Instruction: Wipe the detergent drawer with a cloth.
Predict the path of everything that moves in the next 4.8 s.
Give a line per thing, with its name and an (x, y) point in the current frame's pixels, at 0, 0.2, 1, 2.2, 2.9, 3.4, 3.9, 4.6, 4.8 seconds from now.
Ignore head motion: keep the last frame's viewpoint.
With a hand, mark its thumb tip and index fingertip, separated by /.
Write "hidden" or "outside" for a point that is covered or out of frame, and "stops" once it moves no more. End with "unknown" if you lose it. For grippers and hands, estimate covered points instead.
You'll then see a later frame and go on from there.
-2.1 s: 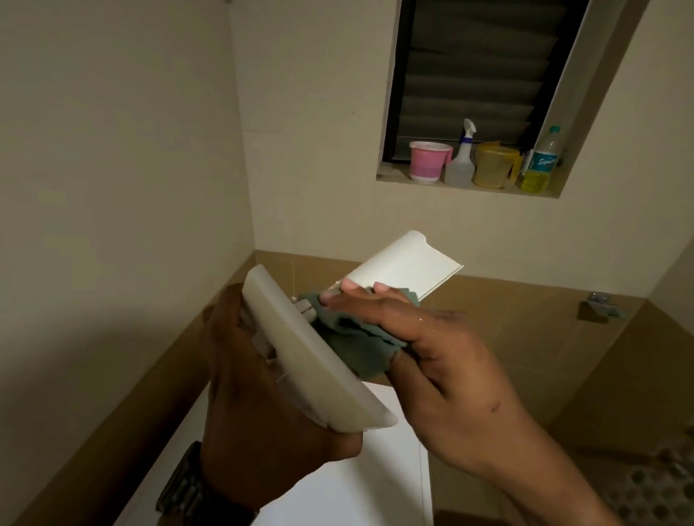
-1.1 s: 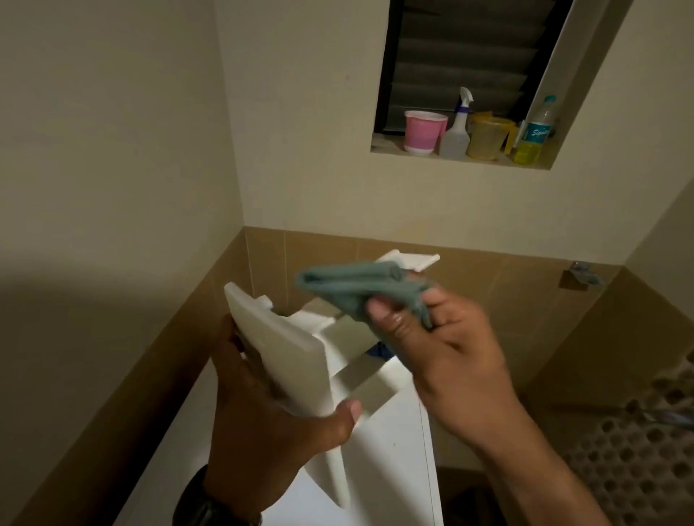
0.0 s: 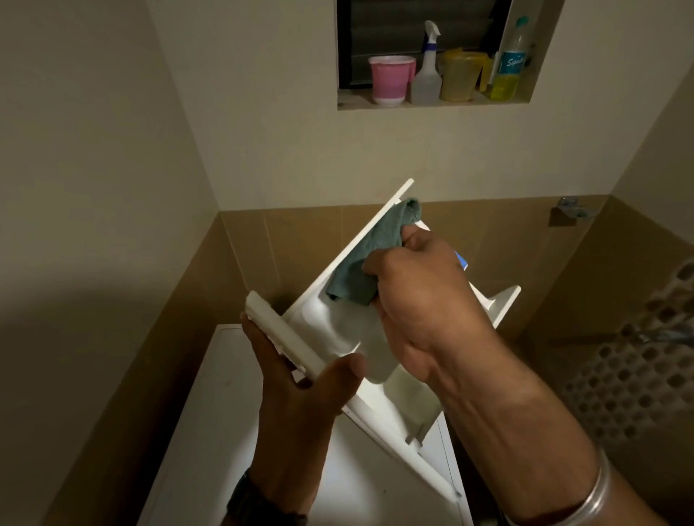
white detergent drawer: (371, 336) (360, 332) (337, 344) (330, 361) (340, 355) (338, 356) (346, 349) (345, 378) (352, 380)
green cloth: (371, 258) (345, 272) (407, 248) (359, 271) (294, 348) (351, 412) (347, 344) (354, 410) (358, 412)
left hand: (372, 374)/(269, 285) (376, 376)/(272, 287) (321, 374)/(223, 287) (318, 403)/(234, 323) (303, 372)/(273, 330) (294, 374)/(285, 335) (333, 376)/(284, 341) (332, 418)/(274, 363) (330, 420)/(283, 367)
right hand: (366, 265)/(349, 246) (344, 278)/(330, 261) (428, 259)/(407, 269) (383, 285)/(342, 264) (314, 362)/(269, 341) (393, 427)/(321, 414) (362, 367)/(343, 333) (359, 418)/(363, 422) (362, 424)/(361, 435)

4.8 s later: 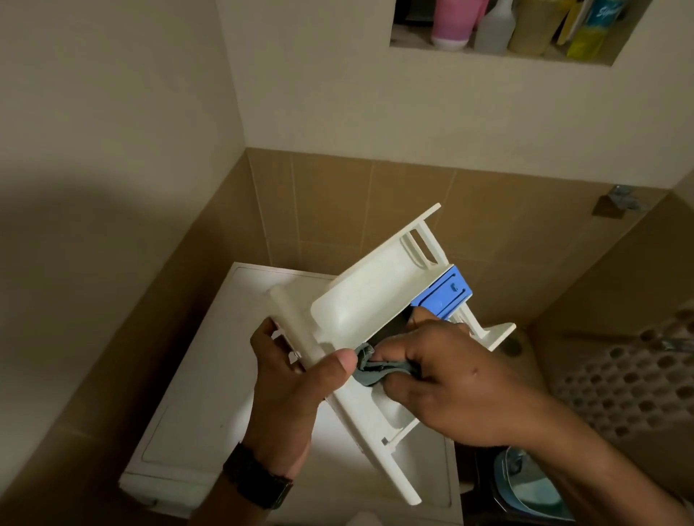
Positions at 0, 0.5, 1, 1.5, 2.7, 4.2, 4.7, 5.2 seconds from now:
white detergent drawer: (377, 331) (384, 331) (377, 340) (377, 316) (371, 289) (364, 297) (377, 326) (401, 317)
green cloth: (380, 363) (396, 284) (350, 326) (433, 239) (366, 340) (366, 334) (362, 366) (329, 334)
left hand: (352, 366)/(305, 307) (373, 377)/(305, 286) (360, 376)/(299, 291) (340, 344)/(282, 282) (336, 322)/(303, 285) (361, 356)/(283, 292) (347, 360)/(294, 305) (340, 337)/(364, 322)
right hand: (382, 375)/(379, 386) (412, 290)/(408, 287) (366, 335)/(346, 350) (445, 264)/(427, 217) (388, 348)/(360, 325) (401, 366)/(372, 341) (382, 384)/(356, 374) (327, 356)/(323, 326)

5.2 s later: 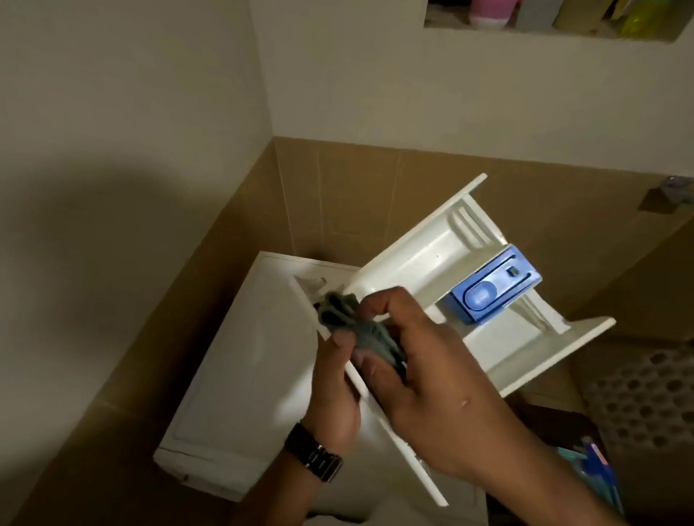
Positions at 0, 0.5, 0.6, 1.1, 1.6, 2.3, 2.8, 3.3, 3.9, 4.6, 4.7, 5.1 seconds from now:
white detergent drawer: (436, 314) (392, 320) (399, 313) (390, 294) (425, 278) (401, 259) (389, 256) (367, 257) (377, 269) (383, 268) (382, 274) (378, 287)
green cloth: (360, 329) (375, 407) (398, 394) (540, 313) (487, 334) (497, 303) (552, 221) (435, 251) (403, 331) (459, 250) (450, 260) (401, 329)
left hand: (373, 332)/(395, 317) (300, 311)/(372, 305) (333, 311)/(356, 296) (334, 311)/(339, 272) (396, 318)/(377, 264) (410, 325)/(354, 264) (404, 324)/(338, 254) (384, 324)/(322, 261) (381, 327)/(331, 273) (396, 324)/(321, 273) (392, 324)/(313, 278) (380, 340)/(324, 287)
right hand: (358, 351)/(355, 320) (387, 414)/(356, 396) (407, 400)/(383, 387) (538, 310)/(528, 272) (483, 321)/(503, 313) (499, 275)/(508, 257) (546, 218)/(548, 181) (434, 288)/(427, 286) (421, 329)/(383, 341) (473, 279)/(469, 283) (464, 290)/(458, 294) (400, 353)/(398, 362)

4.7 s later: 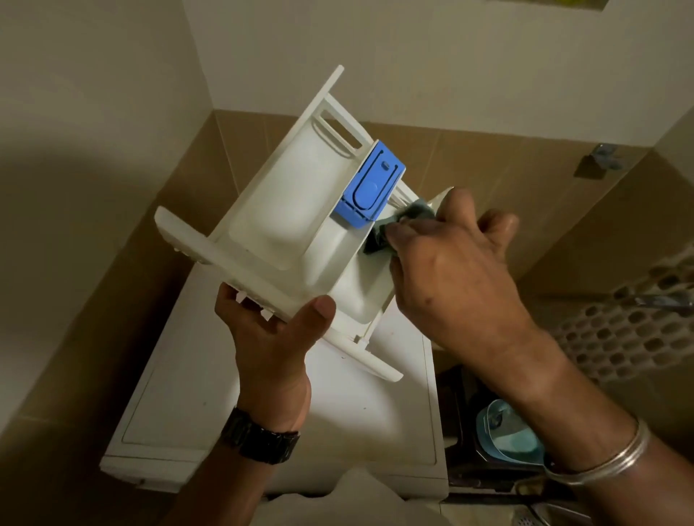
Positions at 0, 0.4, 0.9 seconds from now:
green cloth: (396, 228) (349, 303) (418, 242)
left hand: (333, 298)/(255, 257) (325, 316)/(269, 267) (349, 313)/(282, 273)
right hand: (411, 258)/(405, 262) (350, 327)/(349, 337) (434, 228)/(408, 230)

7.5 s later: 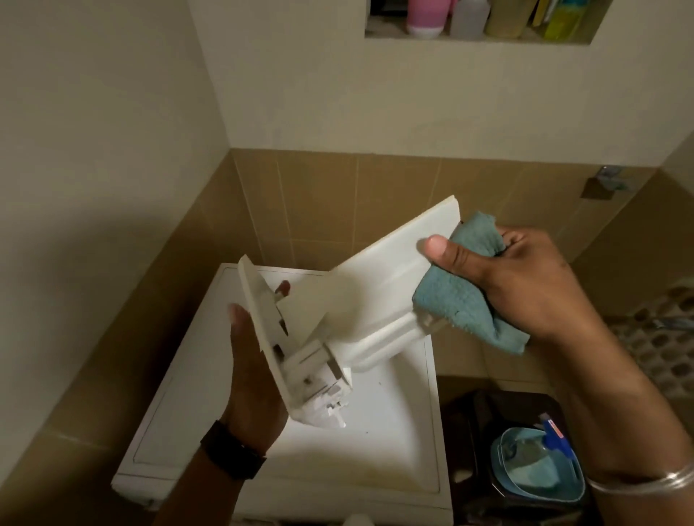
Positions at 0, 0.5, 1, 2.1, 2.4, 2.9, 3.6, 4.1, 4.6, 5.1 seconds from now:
white detergent drawer: (349, 309) (346, 322) (335, 321) (342, 306) (327, 320) (323, 319) (340, 342) (309, 325) (315, 321) (323, 327)
green cloth: (468, 287) (450, 268) (355, 266) (303, 314) (353, 279) (313, 327) (294, 352) (415, 282) (320, 369) (383, 273)
right hand: (432, 244)/(444, 267) (424, 219)/(425, 240) (380, 275)/(343, 240) (318, 330)/(291, 293) (370, 274)/(345, 243) (345, 340)/(303, 303) (308, 357)/(281, 327) (425, 295)/(406, 255) (339, 379)/(301, 347) (413, 280)/(373, 259)

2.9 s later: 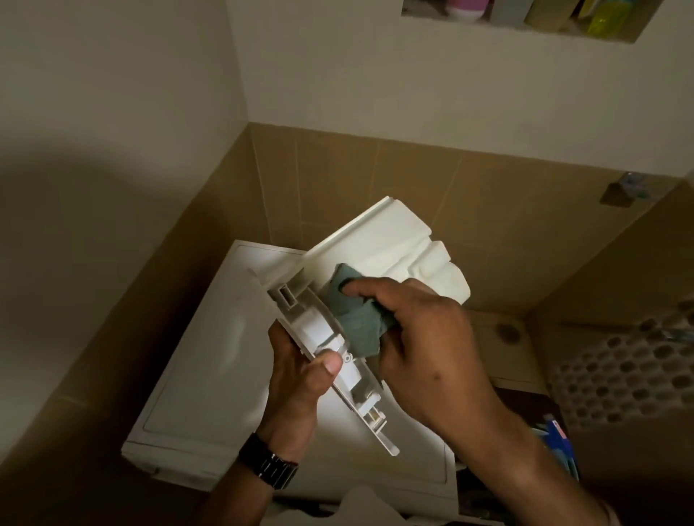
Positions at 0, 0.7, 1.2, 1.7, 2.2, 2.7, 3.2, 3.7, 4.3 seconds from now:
white detergent drawer: (358, 304) (375, 329) (348, 309) (346, 305) (351, 312) (337, 291) (355, 296) (339, 295) (331, 293)
green cloth: (356, 311) (338, 335) (465, 273) (361, 354) (430, 261) (399, 321) (446, 268) (365, 363) (350, 398)
left hand: (340, 359)/(317, 307) (351, 357)/(336, 321) (321, 350)/(315, 341) (318, 333)/(311, 329) (322, 363)/(306, 358) (290, 330)/(319, 317) (318, 346)/(333, 338) (317, 323)/(343, 318) (303, 316)/(327, 335)
right hand: (388, 327)/(347, 286) (349, 342)/(325, 308) (472, 287)/(460, 244) (379, 366)/(345, 330) (460, 271)/(421, 246) (417, 334)/(381, 300) (473, 285)/(438, 261) (380, 368)/(343, 344) (387, 406)/(330, 373)

